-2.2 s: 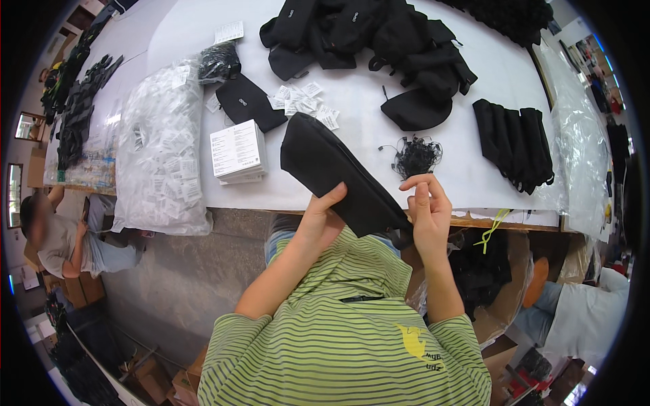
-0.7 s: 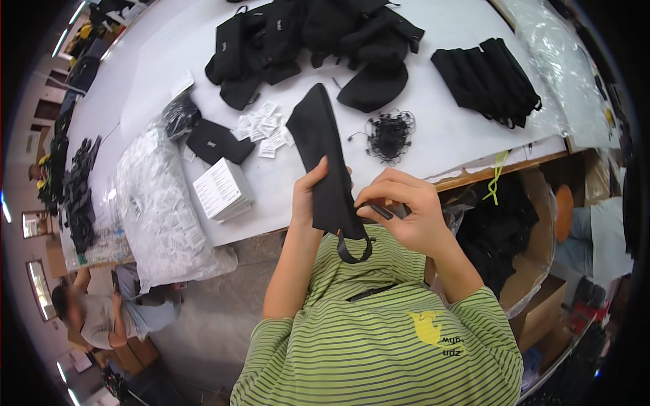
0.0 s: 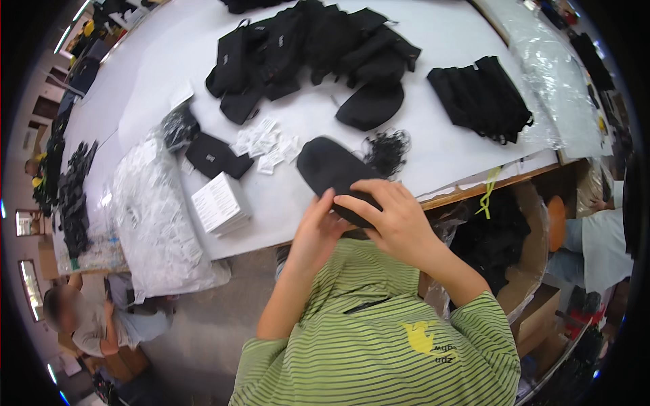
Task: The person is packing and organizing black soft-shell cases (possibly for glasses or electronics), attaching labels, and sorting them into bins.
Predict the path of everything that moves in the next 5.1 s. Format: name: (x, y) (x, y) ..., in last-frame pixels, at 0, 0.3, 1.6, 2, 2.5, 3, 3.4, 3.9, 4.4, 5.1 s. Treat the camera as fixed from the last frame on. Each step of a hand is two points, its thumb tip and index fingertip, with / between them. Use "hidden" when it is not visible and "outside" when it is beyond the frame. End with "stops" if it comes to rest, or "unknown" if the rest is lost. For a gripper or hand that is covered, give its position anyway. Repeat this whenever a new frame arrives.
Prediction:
black zippered pouch: (340, 181) (349, 214) (482, 90) stops
black and white hang tag: (215, 202) (215, 202) (215, 202) (216, 203) (210, 204) (211, 199) (265, 207) (318, 209) (321, 212) (357, 235)
thin black tag string: hidden hidden hidden (400, 155) (430, 156) (435, 115) (406, 102) (344, 188) (342, 188) hidden
tangle of black tag strings: (386, 152) (386, 152) (386, 152) (386, 152) (387, 154) (403, 144) (390, 148) stops
left hand: (323, 191)/(338, 184) (314, 216)/(297, 179) (220, 201)/(200, 187) (211, 204)/(187, 200) (205, 204)/(185, 202) (203, 200)/(190, 190) (286, 208)/(265, 188) (332, 206)/(328, 192) (335, 209)/(336, 191) (336, 197)/(337, 198)
right hand: (368, 222)/(347, 196) (382, 214)/(379, 186) (470, 107)/(471, 90) (401, 167)/(405, 162) (445, 154)/(450, 154) (449, 91)/(449, 88) (408, 76)/(403, 51) (348, 200)/(346, 166) (349, 198)/(350, 180) (360, 214)/(364, 205)

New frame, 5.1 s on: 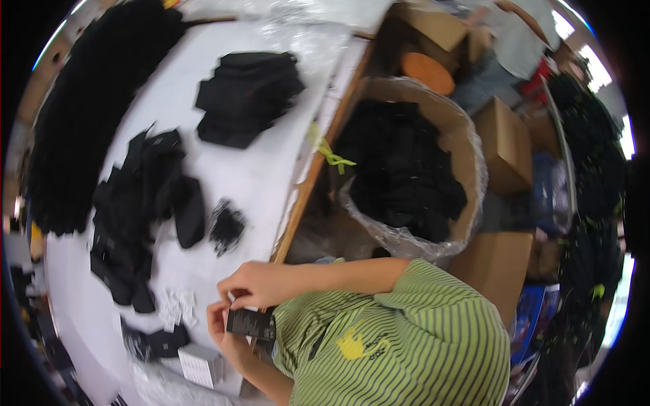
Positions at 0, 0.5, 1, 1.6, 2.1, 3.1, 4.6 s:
black zippered pouch: (189, 211) (189, 211) (192, 208) (209, 271) (209, 277) (202, 299) (232, 299)
black and white hang tag: (250, 324) (232, 294) (257, 292) (267, 281) (261, 292) (251, 316) hidden
thin black tag string: hidden hidden (255, 285) (269, 271) (255, 280) (241, 309) hidden
left hand: (222, 309)/(226, 307) (212, 276)/(217, 280) (197, 239)/(180, 233) (199, 288)/(187, 283) (244, 289)/(240, 290) (239, 317)/(235, 314) (239, 311)/(229, 305)
right hand: (238, 310)/(234, 301) (238, 290)/(243, 284) (263, 288)/(264, 285) (263, 272)/(265, 268) (259, 276)/(261, 271) (239, 299)/(241, 293) (250, 293)/(239, 289)

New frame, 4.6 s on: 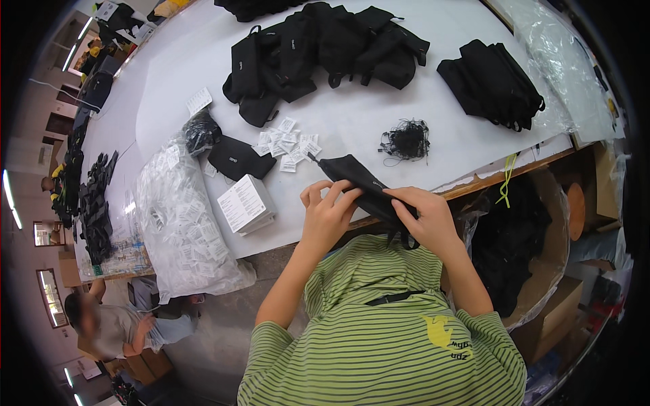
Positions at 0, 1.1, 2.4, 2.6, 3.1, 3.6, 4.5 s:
black and white hang tag: hidden (458, 200) (428, 151) (431, 145) (363, 184) hidden hidden
left hand: (354, 204)/(357, 192) (363, 213)/(358, 201) (370, 216)/(363, 208) (370, 216)/(364, 208) (366, 209)/(359, 189) (340, 190)/(337, 182) (355, 195)/(349, 184)
right hand: (396, 203)/(390, 190) (445, 208)/(450, 188) (438, 142)/(426, 162) (441, 137)/(434, 161) (374, 195)/(385, 185) (390, 208)/(391, 194) (392, 205)/(393, 195)

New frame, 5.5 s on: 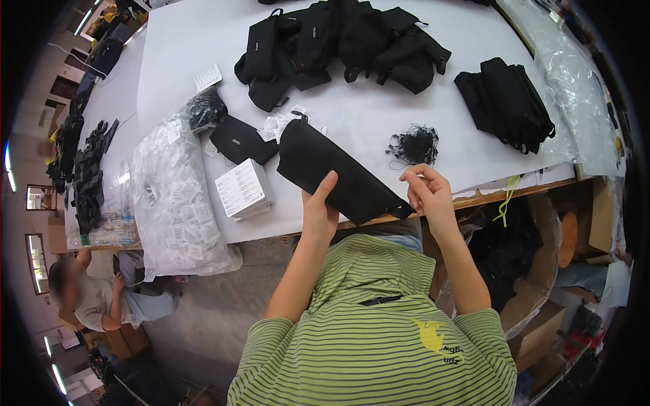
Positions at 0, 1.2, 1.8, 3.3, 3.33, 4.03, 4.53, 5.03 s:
black zippered pouch: (337, 173) (353, 194) (334, 184) (514, 98) (513, 95) (515, 100) stops
black and white hang tag: (241, 188) (241, 188) (241, 188) (241, 188) (241, 188) (232, 185) (311, 187) (356, 206)
thin black tag string: hidden hidden hidden hidden hidden (445, 128) (459, 105) (380, 185)
left hand: (333, 175)/(322, 159) (350, 184)/(362, 184) (320, 170)/(334, 167) (235, 188)/(208, 180) (236, 190)/(212, 183) (222, 184)/(209, 184) (332, 192)/(302, 167) (368, 202)/(367, 189)
right hand: (405, 178)/(401, 183) (380, 216)/(385, 211) (378, 226)/(385, 202) (519, 113)/(521, 97) (514, 113)/(516, 98) (451, 123)/(455, 123) (478, 87)/(483, 63) (383, 195)/(391, 166)

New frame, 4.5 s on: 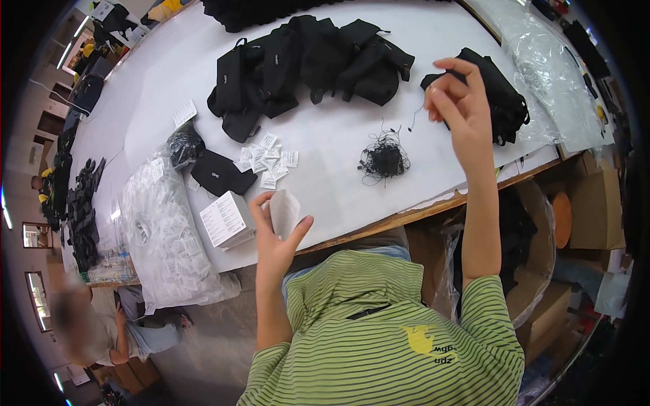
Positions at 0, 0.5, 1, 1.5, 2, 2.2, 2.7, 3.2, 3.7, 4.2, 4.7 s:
black zippered pouch: (323, 56) (323, 56) (323, 56) (323, 56) (323, 56) (323, 56) (323, 56) (323, 56) (323, 56) (333, 69) (326, 172)
black and white hang tag: (284, 213) (330, 226) (341, 244) (359, 220) (352, 230) (358, 227) (353, 231) (354, 233) (366, 230) (383, 222) (367, 202)
thin black tag string: (416, 114) (349, 204) (351, 217) (379, 205) (367, 218) (375, 215) (368, 220) (367, 223) (381, 230) hidden hidden
left hand: (306, 215)/(275, 195) (341, 221)/(338, 208) (346, 216)/(349, 219) (362, 372)/(483, 342) (528, 347)/(559, 348) (550, 317)/(572, 328) (515, 327)/(539, 329) (521, 298)/(539, 297) (364, 115)/(376, 112) (338, 118)/(332, 115) (344, 220)/(348, 211)
right hand: (434, 92)/(436, 66) (353, 213)/(357, 184) (356, 221)/(359, 215) (376, 216)/(379, 216) (368, 230)/(370, 231) (373, 227)/(375, 228) (368, 231)/(370, 232) (367, 234)/(369, 233) (383, 233)/(383, 234) (392, 224)/(393, 225) (357, 223)/(356, 216)

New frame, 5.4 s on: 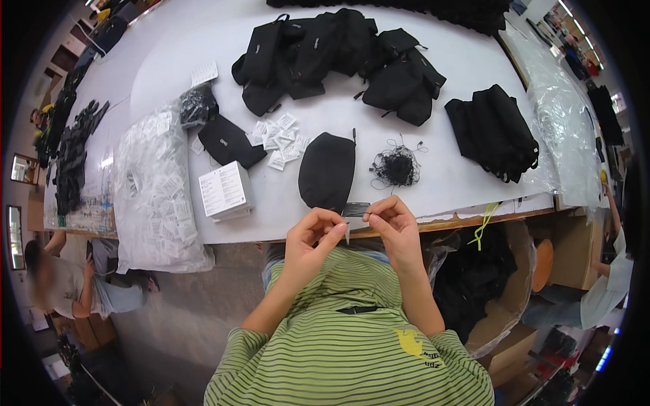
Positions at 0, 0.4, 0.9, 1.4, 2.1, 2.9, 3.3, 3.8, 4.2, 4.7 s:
black zippered pouch: (327, 171) (327, 171) (327, 171) (327, 171) (332, 185) (331, 216) (331, 216) (310, 256) (321, 253) (340, 262)
black and white hang tag: (355, 211) (355, 211) (355, 213) (360, 217) (372, 252) (381, 233) (388, 219) (411, 245) (446, 202) (406, 188)
thin black tag string: (354, 217) (353, 224) (355, 230) (356, 234) hidden hidden hidden (381, 230) (401, 217) hidden
left hand: (340, 224)/(338, 221) (347, 229)/(344, 230) (349, 237)/(345, 236) (353, 240)/(348, 237) (364, 249)/(363, 238) (317, 224)/(323, 212) (306, 230)/(310, 219) (297, 271)/(291, 266) (309, 266)/(306, 260) (329, 284)/(322, 270)
right hand: (369, 217)/(375, 210) (360, 225)/(363, 222) (358, 231)/(358, 230) (361, 235)/(364, 233) (353, 203)/(347, 197) (365, 223)/(359, 213) (381, 243)/(372, 194) (397, 267)/(390, 222) (442, 208)/(447, 199) (419, 181)/(405, 192)

